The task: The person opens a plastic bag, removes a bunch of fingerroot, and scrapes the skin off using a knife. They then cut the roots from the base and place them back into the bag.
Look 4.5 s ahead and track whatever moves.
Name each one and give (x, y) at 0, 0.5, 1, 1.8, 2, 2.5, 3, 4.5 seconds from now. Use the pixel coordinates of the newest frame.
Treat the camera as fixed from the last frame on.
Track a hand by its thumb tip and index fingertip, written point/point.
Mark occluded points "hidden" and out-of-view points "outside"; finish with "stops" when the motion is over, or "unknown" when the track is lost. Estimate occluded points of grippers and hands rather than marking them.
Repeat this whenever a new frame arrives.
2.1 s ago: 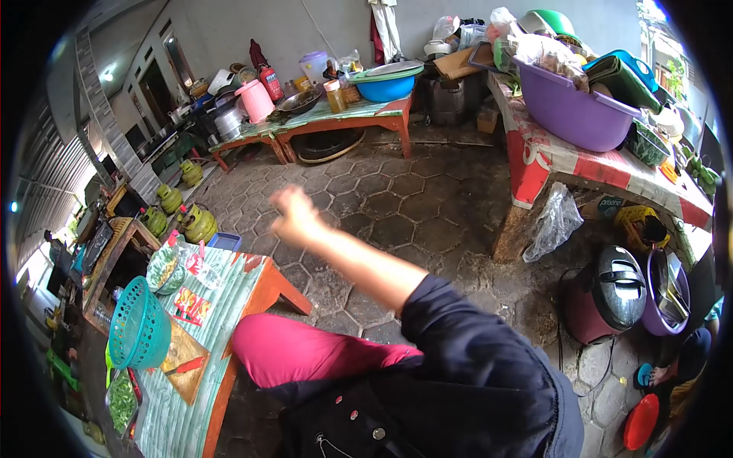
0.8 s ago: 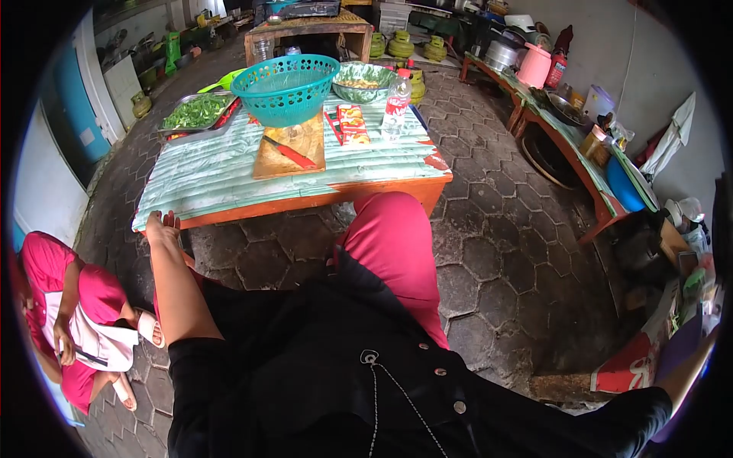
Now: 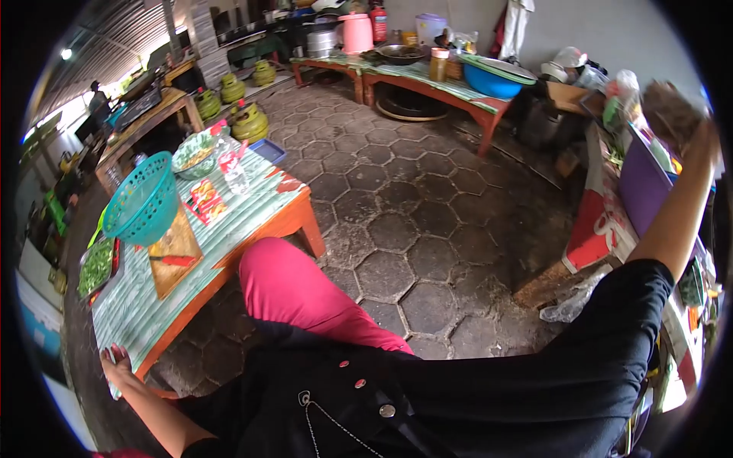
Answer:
clear plastic bag of fingerroot: (671, 114) (338, 81) (158, 391) (219, 404) (218, 404) (216, 405) (221, 407) (215, 402)
left hand: (102, 349)/(105, 348) (88, 337)/(89, 324) (129, 376)/(132, 369) (211, 404)/(204, 404) (209, 404)/(200, 403) (200, 406)/(193, 405) (202, 402)/(198, 401) (203, 408)/(199, 401)

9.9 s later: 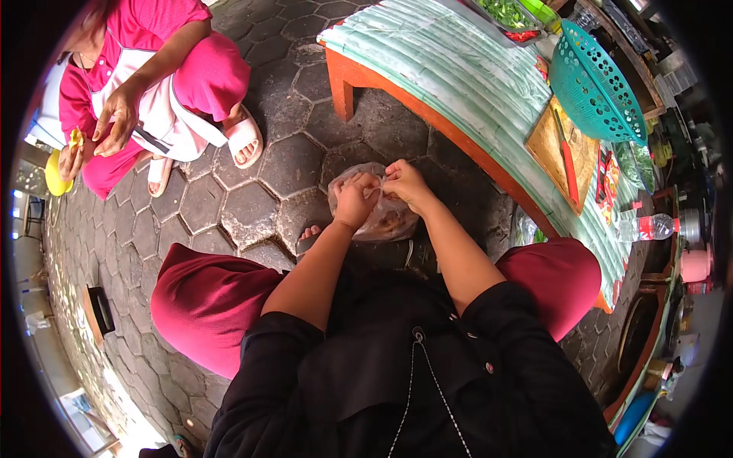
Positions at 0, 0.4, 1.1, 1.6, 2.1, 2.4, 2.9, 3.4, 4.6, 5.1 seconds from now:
clear plastic bag of fingerroot: (379, 212) (383, 212) (365, 208) (367, 209) (362, 209) (364, 207) (372, 211) stops
left hand: (377, 192)/(376, 186) (377, 193)/(379, 186) (389, 211)/(397, 197) (388, 209)/(387, 200) (389, 210)/(389, 198) (384, 204)/(380, 197) (381, 205)/(385, 195) (377, 201)/(383, 190) (374, 189)/(371, 187) (373, 184)/(363, 184)
right hand: (383, 188)/(387, 172) (384, 189)/(383, 173) (391, 203)/(391, 189) (388, 201)/(390, 190) (388, 206)/(386, 192) (387, 197)/(388, 185) (383, 201)/(384, 186) (385, 192)/(384, 178) (382, 190)/(383, 178) (391, 177)/(395, 173)

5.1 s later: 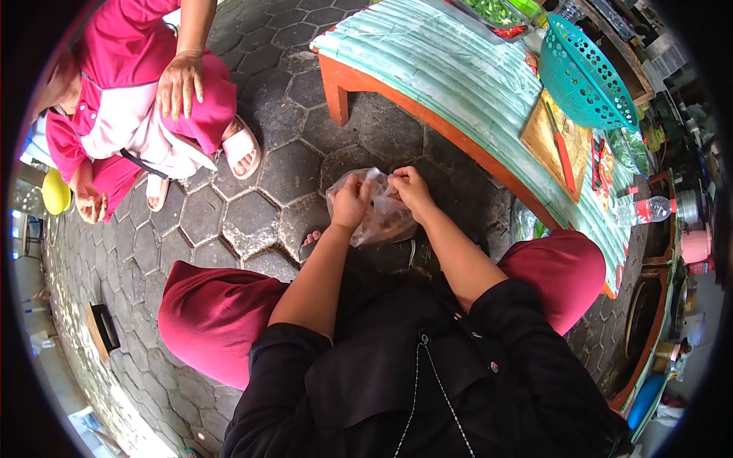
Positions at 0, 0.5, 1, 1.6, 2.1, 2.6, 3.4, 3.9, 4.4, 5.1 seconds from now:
clear plastic bag of fingerroot: (376, 213) (374, 211) (392, 190) (399, 195) stops
red-handled knife: (560, 147) (560, 147) (560, 147) (560, 147) (560, 147) (560, 147) (560, 147) (564, 164) (549, 119) (455, 117)
bunch of fingerroot: hidden hidden hidden hidden hidden (387, 191) (408, 178) (397, 167) (410, 161) (419, 158)
left hand: (373, 186)/(363, 187) (341, 177)/(335, 172) (356, 147)/(362, 153) (375, 179)/(388, 139) (382, 193)/(398, 161) (377, 179)/(387, 157) (406, 189)/(404, 167) (395, 170)/(396, 164) (400, 132)/(414, 127) (415, 118)/(430, 107)
right hand: (390, 178)/(394, 174) (393, 192)/(395, 188) (419, 160)/(424, 164) (417, 215)/(411, 195) (394, 209)/(397, 181) (405, 205)/(405, 197) (421, 161)/(416, 155) (551, 133)/(566, 125) (557, 147)/(568, 134) (465, 158)/(473, 102)

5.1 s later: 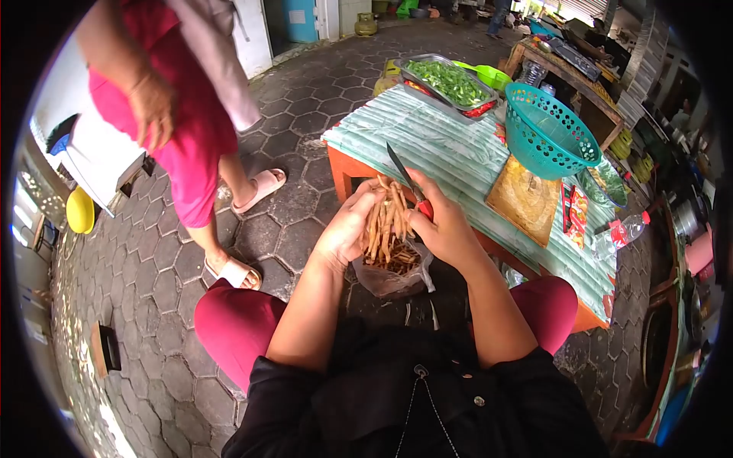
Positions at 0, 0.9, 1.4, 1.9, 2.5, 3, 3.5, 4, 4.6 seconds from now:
red-handled knife: (413, 189) (418, 198) (411, 202) (400, 183) (395, 187) (391, 190) (391, 188) (401, 209) (412, 213)
bunch of fingerroot: (386, 218) (382, 216) (378, 189) (369, 176) (374, 186) (373, 191) (376, 200) stops
left hand: (380, 191)/(393, 183) (382, 203)/(381, 185) (385, 189)/(383, 180) (384, 184)/(379, 168) (387, 192)/(382, 181) (388, 192)/(385, 183) (387, 198)/(384, 191) (389, 205)/(383, 194) (388, 207)/(384, 192)
right hand: (409, 212)/(414, 176) (397, 216)/(401, 210) (394, 208)/(401, 191) (404, 196)/(410, 171) (404, 201)/(404, 168) (404, 204)/(402, 170) (403, 203)/(399, 177) (405, 201)/(396, 190) (413, 194)/(400, 195)

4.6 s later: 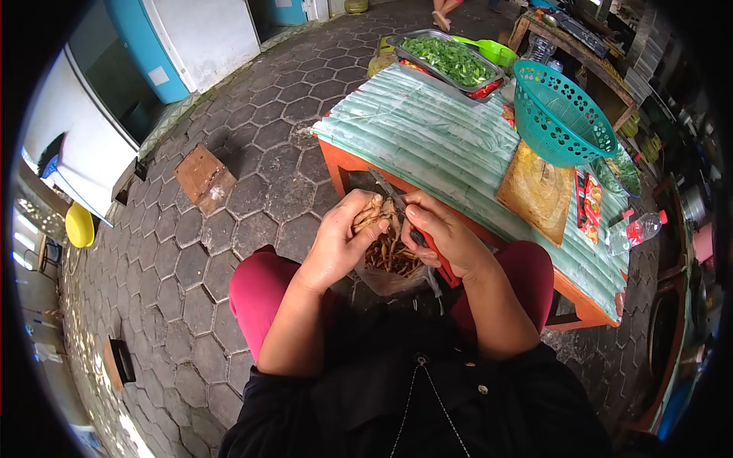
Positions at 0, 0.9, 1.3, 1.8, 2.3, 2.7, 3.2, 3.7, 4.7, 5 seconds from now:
red-handled knife: (413, 227) (406, 194) (408, 205) (406, 213) (410, 216) (417, 228) (388, 217) (383, 210) (399, 208) (401, 209)
bunch of fingerroot: (377, 218) (348, 209) (341, 195) (343, 207) (349, 214) (355, 215) (366, 211) (372, 219) (380, 229) (379, 224)
left hand: (385, 224)/(380, 206) (355, 201)/(357, 191) (343, 200)/(342, 177) (333, 197)/(348, 177) (338, 201)/(354, 184) (341, 201)/(359, 187) (357, 208)/(367, 183) (381, 218)/(378, 198) (381, 228)/(381, 214) (381, 224)/(382, 209)
right hand: (414, 209)/(399, 209) (415, 208)/(413, 202) (409, 224)/(400, 199) (409, 228)/(408, 191) (416, 232)/(410, 198) (416, 241)/(404, 208) (411, 238)/(394, 199) (409, 228)/(398, 184) (409, 224)/(404, 197) (409, 222)/(402, 198)

